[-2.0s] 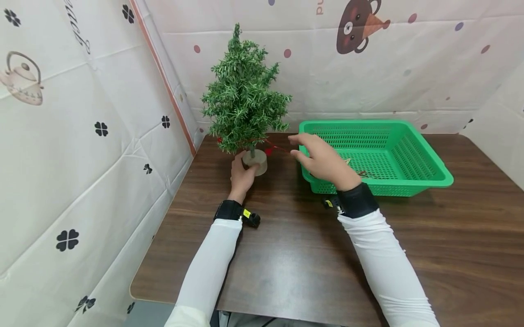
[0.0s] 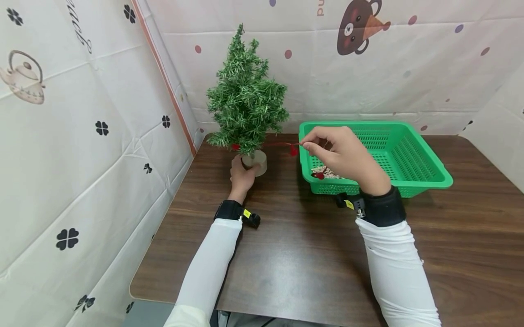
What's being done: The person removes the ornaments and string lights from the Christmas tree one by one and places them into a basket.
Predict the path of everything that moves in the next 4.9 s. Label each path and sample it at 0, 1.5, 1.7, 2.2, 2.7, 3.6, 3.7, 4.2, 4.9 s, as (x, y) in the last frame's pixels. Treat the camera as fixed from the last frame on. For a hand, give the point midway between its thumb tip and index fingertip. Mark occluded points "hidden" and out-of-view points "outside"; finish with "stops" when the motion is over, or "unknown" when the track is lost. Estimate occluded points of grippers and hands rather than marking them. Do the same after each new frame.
red string lights: (295, 146) (309, 132) (311, 129) (312, 128) (317, 127) (319, 149) (317, 156) (322, 159) (315, 180)
right hand: (306, 148) (322, 128) (325, 124) (327, 123) (333, 122) (334, 144) (332, 152) (339, 157) (334, 182)

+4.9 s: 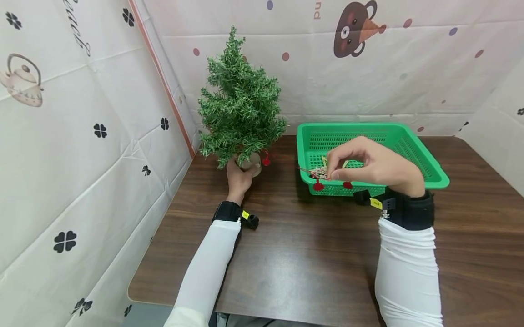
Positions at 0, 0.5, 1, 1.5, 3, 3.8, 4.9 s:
red string lights: (316, 179) (309, 193) (332, 146) (331, 145) (327, 155) (314, 167) (272, 170)
right hand: (336, 180) (328, 192) (353, 143) (351, 142) (352, 158) (337, 167) (272, 166)

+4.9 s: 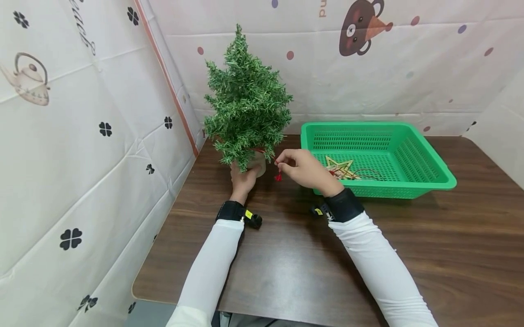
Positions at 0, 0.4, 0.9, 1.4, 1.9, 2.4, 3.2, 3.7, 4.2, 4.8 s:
red string lights: (278, 170) (283, 165) (285, 167) (283, 170) (284, 171) (286, 177) (289, 159) (304, 144) (331, 133) (343, 138)
right hand: (279, 166) (283, 160) (283, 164) (279, 166) (280, 167) (279, 174) (293, 158) (309, 143) (340, 124) (365, 112)

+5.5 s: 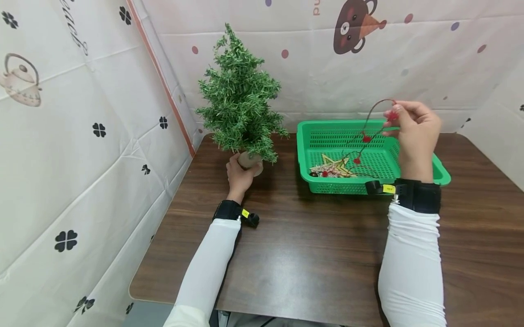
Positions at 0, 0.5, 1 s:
red string lights: (372, 134) (351, 161) (334, 167)
right hand: (395, 103) (351, 145) (347, 164)

